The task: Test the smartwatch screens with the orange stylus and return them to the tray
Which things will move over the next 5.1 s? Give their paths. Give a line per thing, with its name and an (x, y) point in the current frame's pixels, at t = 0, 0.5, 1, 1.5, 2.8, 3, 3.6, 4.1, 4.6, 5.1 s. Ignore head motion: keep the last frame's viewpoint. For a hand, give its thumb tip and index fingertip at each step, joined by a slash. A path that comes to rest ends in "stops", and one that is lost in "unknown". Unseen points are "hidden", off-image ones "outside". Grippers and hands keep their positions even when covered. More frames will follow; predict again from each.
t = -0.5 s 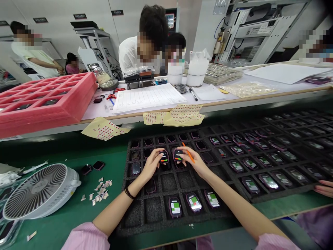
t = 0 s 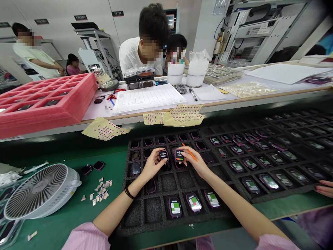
left hand: (168, 159)/(164, 150) (164, 154)/(164, 149) (163, 154)/(163, 149) (163, 154)/(164, 149) (166, 156)/(166, 153) (167, 157)/(166, 153) (167, 159)/(165, 148) (165, 154)/(166, 156) (169, 161)/(167, 153) (165, 157)/(164, 147)
right hand: (182, 153)/(178, 150) (182, 153)/(178, 150) (178, 159)/(177, 149) (180, 155)/(178, 150) (180, 153)/(179, 153) (180, 153)/(180, 153) (177, 160)/(178, 150) (178, 158)/(180, 151) (183, 150)/(179, 150) (178, 160)/(178, 148)

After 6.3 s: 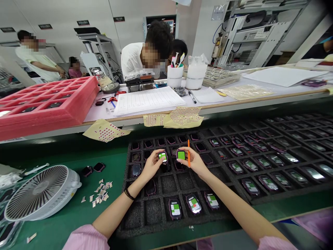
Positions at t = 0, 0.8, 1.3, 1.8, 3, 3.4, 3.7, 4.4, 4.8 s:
orange stylus: (189, 153) (190, 153) (191, 153) (191, 153) hidden (180, 160) (182, 163) (184, 163) (185, 164)
purple smartwatch: (163, 158) (161, 160) (164, 155) (162, 156) (166, 158) (168, 162) (166, 163) (166, 165) (168, 166)
purple smartwatch: (181, 156) (181, 157) (181, 155) (181, 155) (178, 157) (173, 160) (172, 162) (173, 163) (175, 165)
left hand: (165, 157)/(164, 151) (163, 155)/(164, 155) (164, 157)/(164, 147) (166, 159)/(163, 148) (170, 164)/(168, 151) (167, 166)/(174, 156) (173, 168)/(173, 156) (174, 170)/(175, 157) (176, 171)/(177, 159)
right hand: (177, 160)/(179, 151) (181, 155)/(179, 150) (182, 154)/(179, 150) (182, 154)/(180, 150) (180, 153)/(176, 150) (172, 162)/(169, 152) (173, 165)/(167, 157) (175, 167)/(168, 160) (173, 169)/(168, 159)

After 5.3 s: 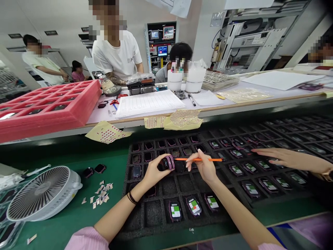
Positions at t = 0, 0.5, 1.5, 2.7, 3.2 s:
orange stylus: (199, 160) (196, 163) (195, 164) (186, 161) (186, 160)
left hand: (172, 169)/(170, 155) (170, 169)/(170, 155) (171, 169)/(171, 156) (177, 173)/(175, 158) (172, 166)/(166, 152)
right hand: (198, 150)/(186, 161) (194, 154)/(182, 164) (192, 155)/(182, 166) (175, 166)/(185, 164) (178, 161)/(186, 163)

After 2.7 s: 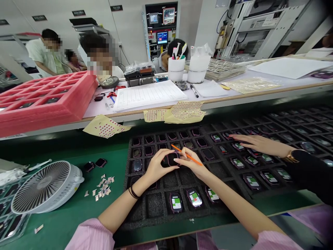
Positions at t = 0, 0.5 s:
purple smartwatch: (166, 160) (165, 154)
left hand: (178, 167)/(175, 152) (173, 160)/(166, 146)

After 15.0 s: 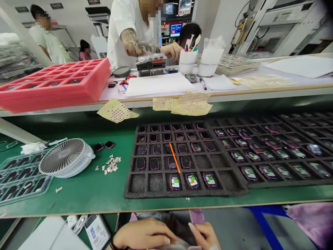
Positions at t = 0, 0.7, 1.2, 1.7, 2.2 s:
orange stylus: (175, 158) (173, 156) (196, 183) (195, 176) hidden
left hand: (168, 241)/(178, 242) (176, 169)/(175, 168) (190, 202)/(193, 191) (173, 193)/(172, 178) (172, 191)/(175, 176)

